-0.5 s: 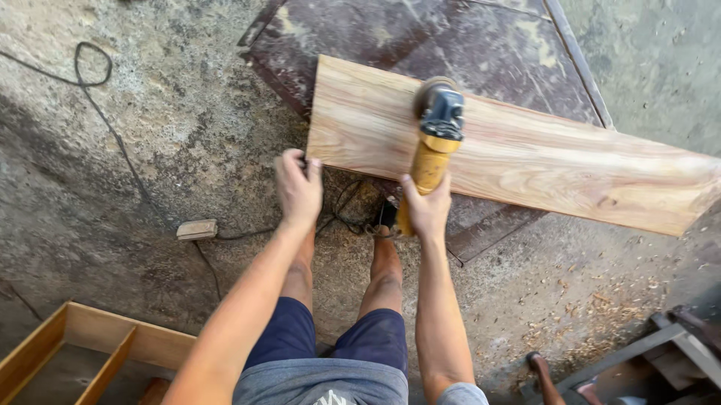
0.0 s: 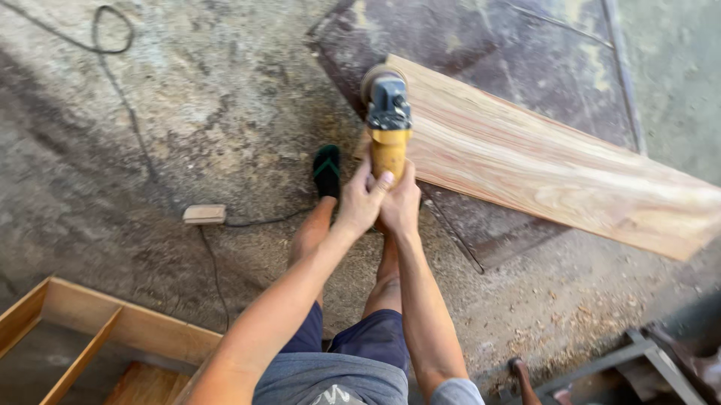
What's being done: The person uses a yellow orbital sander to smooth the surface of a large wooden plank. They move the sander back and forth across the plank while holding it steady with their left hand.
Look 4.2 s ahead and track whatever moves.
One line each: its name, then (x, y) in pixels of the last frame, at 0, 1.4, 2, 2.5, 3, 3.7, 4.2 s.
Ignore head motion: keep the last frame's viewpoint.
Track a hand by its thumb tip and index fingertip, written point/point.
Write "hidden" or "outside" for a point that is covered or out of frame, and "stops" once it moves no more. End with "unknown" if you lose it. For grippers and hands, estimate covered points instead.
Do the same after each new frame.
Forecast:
yellow and black power sander: (389, 133) (356, 174) (349, 176) (463, 219) (468, 217) (498, 207) (567, 235)
left hand: (394, 175)/(374, 144) (398, 65)/(388, 57) unknown
right hand: (372, 176)/(399, 162) (336, 209)/(364, 191) (336, 212)/(363, 194) (431, 234)/(447, 231) (447, 241)/(462, 234) (485, 235)/(500, 225) (539, 242)/(545, 241)

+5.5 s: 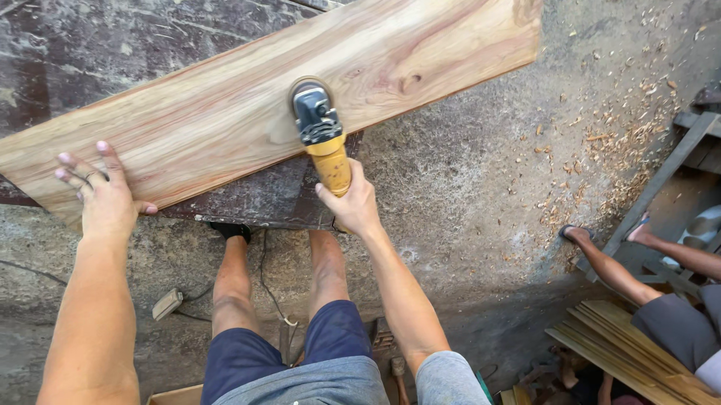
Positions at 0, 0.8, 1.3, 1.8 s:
yellow and black power sander: (323, 141) (325, 170) (280, 190) (161, 233)
left hand: (160, 210)/(98, 143) (163, 208)/(95, 141) (135, 173)/(129, 130) (82, 150)/(87, 130)
right hand: (321, 186)/(345, 161) (323, 210)/(346, 186) (270, 229)/(292, 206) (167, 276)/(185, 244)

